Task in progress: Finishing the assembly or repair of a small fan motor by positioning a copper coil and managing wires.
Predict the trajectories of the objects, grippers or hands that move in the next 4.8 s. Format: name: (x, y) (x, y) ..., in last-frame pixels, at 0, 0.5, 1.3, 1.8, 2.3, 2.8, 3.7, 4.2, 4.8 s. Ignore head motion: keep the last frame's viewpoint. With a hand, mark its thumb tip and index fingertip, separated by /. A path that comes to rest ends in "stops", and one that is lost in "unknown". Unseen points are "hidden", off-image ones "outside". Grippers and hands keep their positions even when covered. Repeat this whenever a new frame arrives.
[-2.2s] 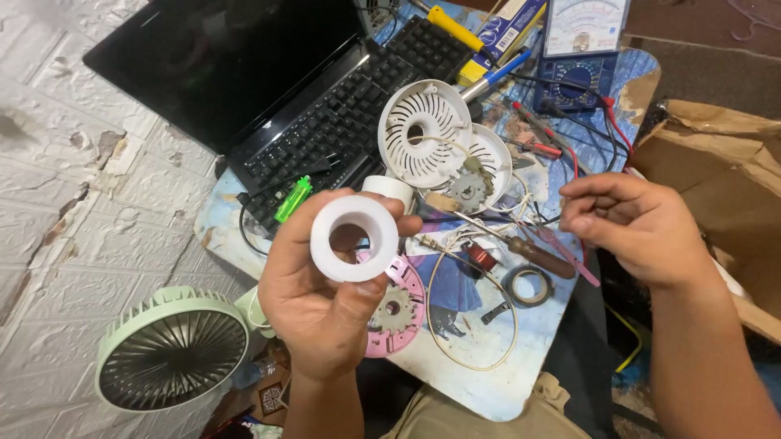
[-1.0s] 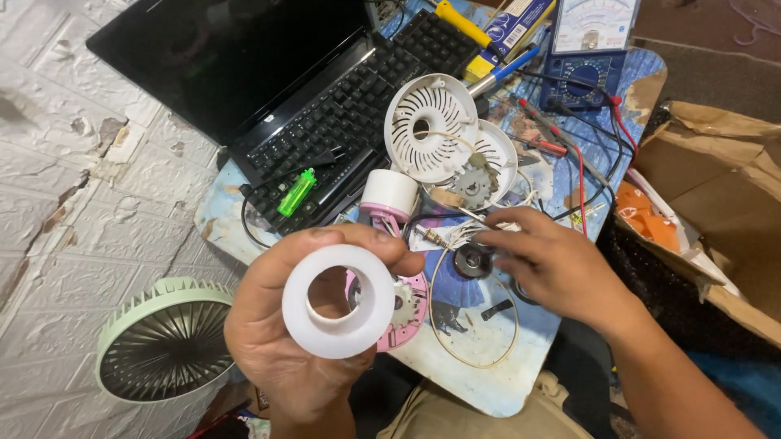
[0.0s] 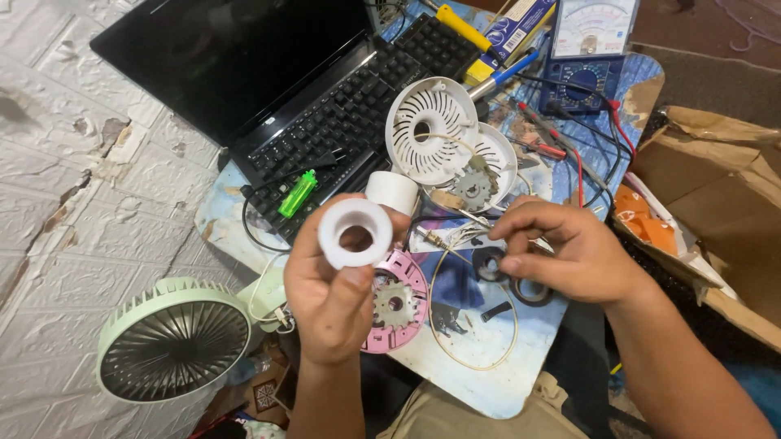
white plastic spool with copper wire: (355, 233) (195, 253) (127, 295) (376, 312) (397, 385) (358, 351) (336, 311) (395, 363) (504, 405)
left hand: (369, 267)/(365, 210) (192, 297)/(205, 206) (114, 350)/(140, 242) (403, 334)/(385, 280) (355, 416)/(406, 337) (390, 351)/(365, 319) (354, 322)/(335, 286) (417, 376)/(402, 338) (507, 431)/(517, 377)
right hand: (503, 263)/(493, 236) (580, 222)/(561, 196) (583, 134)/(576, 122) (579, 173)/(582, 152) (521, 237)/(508, 227) (549, 251)/(539, 253) (492, 317)/(482, 313) (474, 225)/(465, 222) (534, 137)/(532, 137)

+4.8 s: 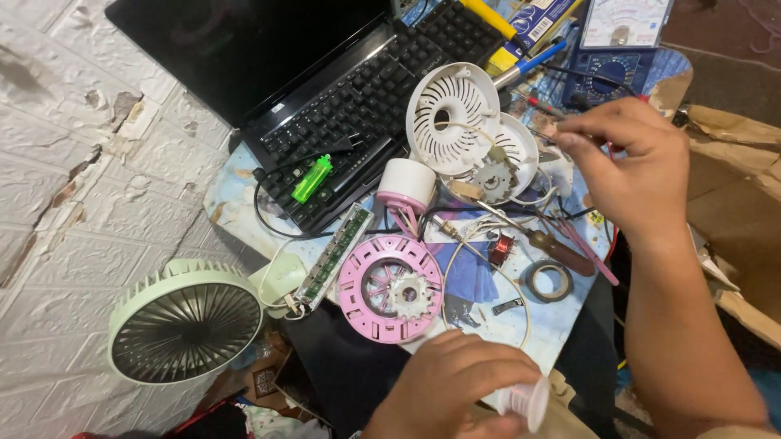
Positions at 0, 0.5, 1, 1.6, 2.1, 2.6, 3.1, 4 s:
white plastic spool with copper wire: (522, 401) (354, 272) (385, 391) (378, 386) (398, 375) (433, 361) (444, 360) (483, 336)
left hand: (527, 428)/(535, 374) (373, 286)/(346, 246) (377, 360)/(378, 335) (407, 382)/(385, 342) (414, 365)/(398, 333) (408, 369)/(419, 322) (445, 373)/(429, 325) (484, 354)/(479, 320)
right hand: (561, 130)/(560, 130) (556, 163)/(553, 161) (447, 200)/(443, 191) (441, 201)/(434, 197) (508, 140)/(503, 138) (592, 118)/(587, 117) (590, 149)/(578, 145) (585, 200)/(582, 197)

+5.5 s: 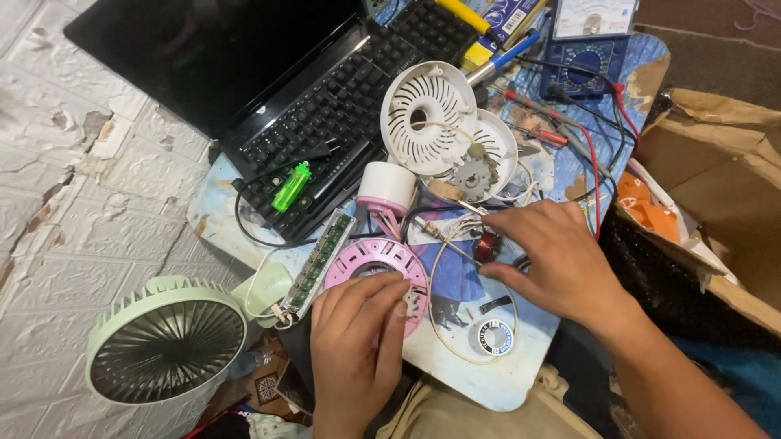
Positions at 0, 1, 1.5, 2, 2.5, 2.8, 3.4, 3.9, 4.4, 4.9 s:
left hand: (399, 306)/(409, 287) (405, 333)/(413, 333) (491, 389)/(489, 389) (526, 409)/(542, 397) (486, 280)/(479, 277) (468, 279)/(466, 276) (431, 297)/(429, 285) (401, 263)/(417, 235) (477, 276)/(456, 227) (453, 251)/(466, 248)
right hand: (482, 276)/(487, 224) (511, 272)/(509, 241) (461, 341)/(442, 333) (516, 291)/(522, 287) (540, 263)/(537, 256) (545, 252)/(540, 244) (551, 249)/(542, 237) (553, 245)/(547, 230) (543, 264)/(537, 248) (519, 292)/(501, 287)

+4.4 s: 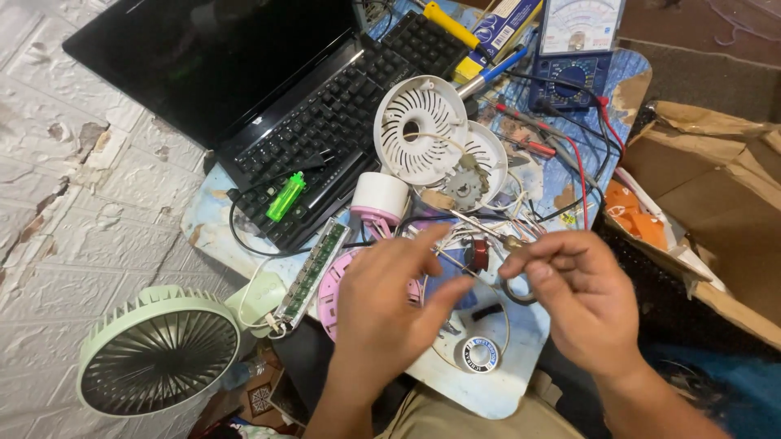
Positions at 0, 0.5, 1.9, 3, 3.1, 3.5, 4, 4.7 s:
left hand: (472, 282)/(451, 234) (449, 257)/(461, 254) (362, 287)/(379, 284) (409, 337)/(440, 327) (439, 352)/(461, 346) (504, 395)/(533, 402) (494, 417)/(526, 413) (444, 314)/(446, 291)
right hand: (536, 270)/(530, 255) (513, 297)/(496, 293) (491, 265)/(492, 264) (473, 278)/(474, 235) (470, 277)/(472, 236) (467, 277)/(472, 238) (467, 279)/(473, 240) (489, 265)/(491, 236)

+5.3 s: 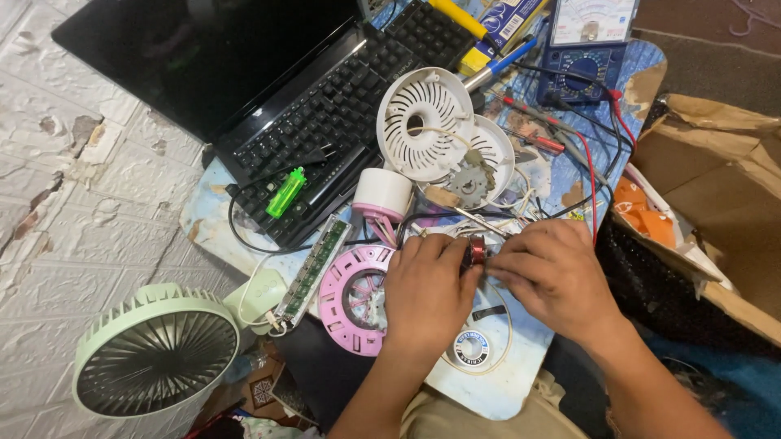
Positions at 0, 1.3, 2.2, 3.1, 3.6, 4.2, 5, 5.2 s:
left hand: (478, 270)/(464, 243) (413, 248)/(418, 236) (171, 193)/(152, 156) (462, 263)/(435, 234) (448, 263)/(445, 261) (454, 284)/(456, 285) (365, 209)/(369, 184) (474, 254)/(475, 237)
right hand: (492, 266)/(495, 265) (499, 256)/(502, 252) (481, 268)/(475, 236) (484, 267)/(480, 237) (478, 266)/(476, 235) (479, 271)/(476, 237) (476, 266)/(482, 225) (484, 265)/(486, 223)

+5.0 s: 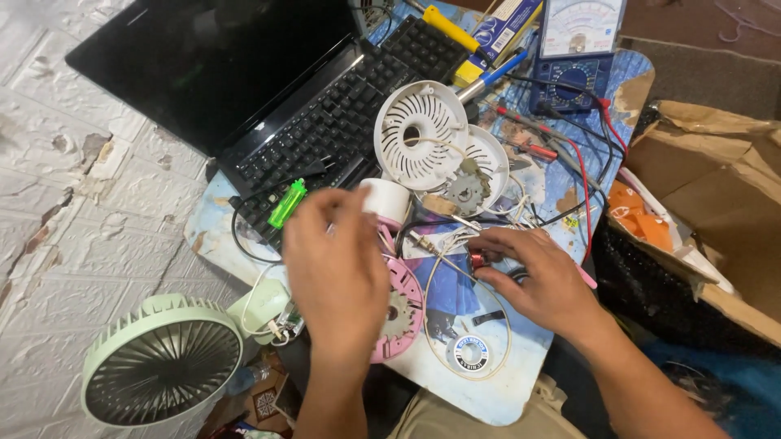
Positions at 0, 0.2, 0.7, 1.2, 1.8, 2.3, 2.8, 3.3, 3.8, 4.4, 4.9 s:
left hand: (366, 220)/(369, 195) (473, 261)/(474, 244) (464, 261)/(455, 262) (470, 264)/(466, 263) (464, 265)/(465, 237) (468, 266)/(470, 264) (472, 246)/(476, 244) (401, 204)/(421, 192) (422, 235)/(410, 233) (483, 266)/(464, 261) (476, 279)/(468, 260)
right hand: (475, 273)/(480, 233) (483, 272)/(485, 231) (478, 276)/(481, 235) (481, 271)/(482, 234) (476, 275)/(477, 237) (483, 268)/(490, 228) (493, 261)/(491, 232) (497, 253)/(496, 227) (498, 249)/(499, 222) (509, 234)/(511, 213) (495, 270)/(483, 255)

